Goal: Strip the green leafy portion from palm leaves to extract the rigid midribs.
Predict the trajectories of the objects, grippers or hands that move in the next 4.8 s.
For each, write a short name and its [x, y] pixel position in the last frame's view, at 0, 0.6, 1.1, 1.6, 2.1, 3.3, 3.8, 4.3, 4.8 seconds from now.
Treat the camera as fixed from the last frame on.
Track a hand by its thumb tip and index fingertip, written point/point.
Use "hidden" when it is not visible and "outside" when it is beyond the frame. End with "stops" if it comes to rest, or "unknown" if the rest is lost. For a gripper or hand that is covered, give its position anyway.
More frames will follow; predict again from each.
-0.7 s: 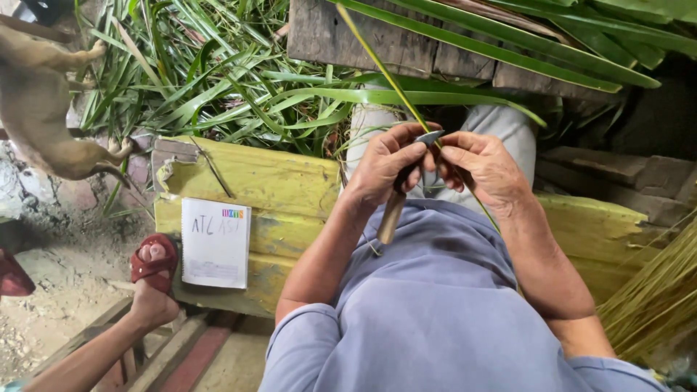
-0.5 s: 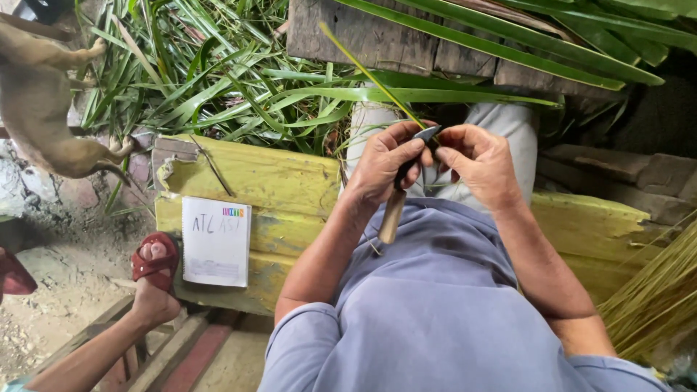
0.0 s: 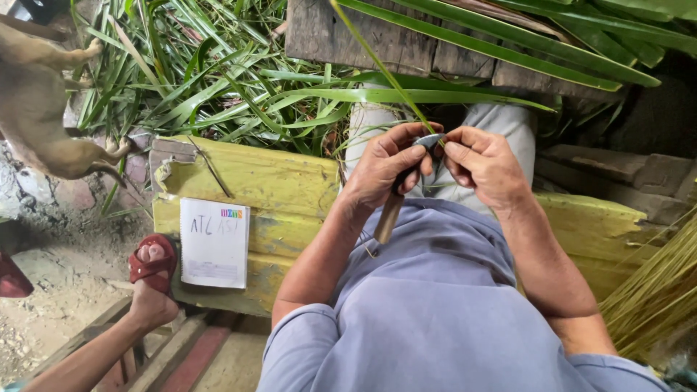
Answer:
wooden-handled knife: [400, 186] [400, 190] [402, 187] [378, 164] [308, 115] [413, 195] [388, 169] [341, 139] [405, 191]
thin yellow-green palm midrib: [444, 147] [446, 149] [449, 154] [446, 170] [465, 181] [463, 162] [463, 172] [468, 180] [469, 164]
left hand: [419, 148]/[429, 128] [422, 152]/[432, 133] [427, 147]/[434, 129] [385, 117]/[388, 100] [294, 78]/[285, 63] [434, 152]/[442, 134] [398, 120]/[402, 102] [322, 86]/[319, 70] [420, 144]/[424, 121]
right hand: [449, 144]/[440, 142] [446, 147]/[440, 146] [452, 150]/[448, 150] [454, 172]/[451, 177] [474, 183]/[468, 189] [457, 156]/[452, 157] [461, 170]/[455, 168] [470, 185]/[462, 178] [473, 163]/[468, 162]

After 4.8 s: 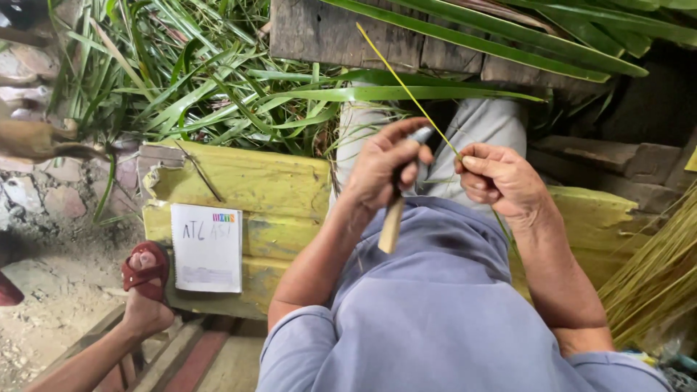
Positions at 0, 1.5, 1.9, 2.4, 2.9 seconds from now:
wooden-handled knife: [399, 189] [413, 196] [379, 167] [358, 178] [378, 189]
thin yellow-green palm midrib: [462, 160] [458, 152] [466, 168] [529, 164] [579, 113]
left hand: [412, 142]/[415, 118] [430, 152]/[434, 129] [382, 114]/[382, 95] [372, 135]/[379, 112] [405, 147]/[419, 130]
right hand: [466, 159]/[460, 158] [463, 158]/[460, 148] [469, 175]/[469, 166] [501, 157]/[496, 159] [491, 163]/[494, 154]

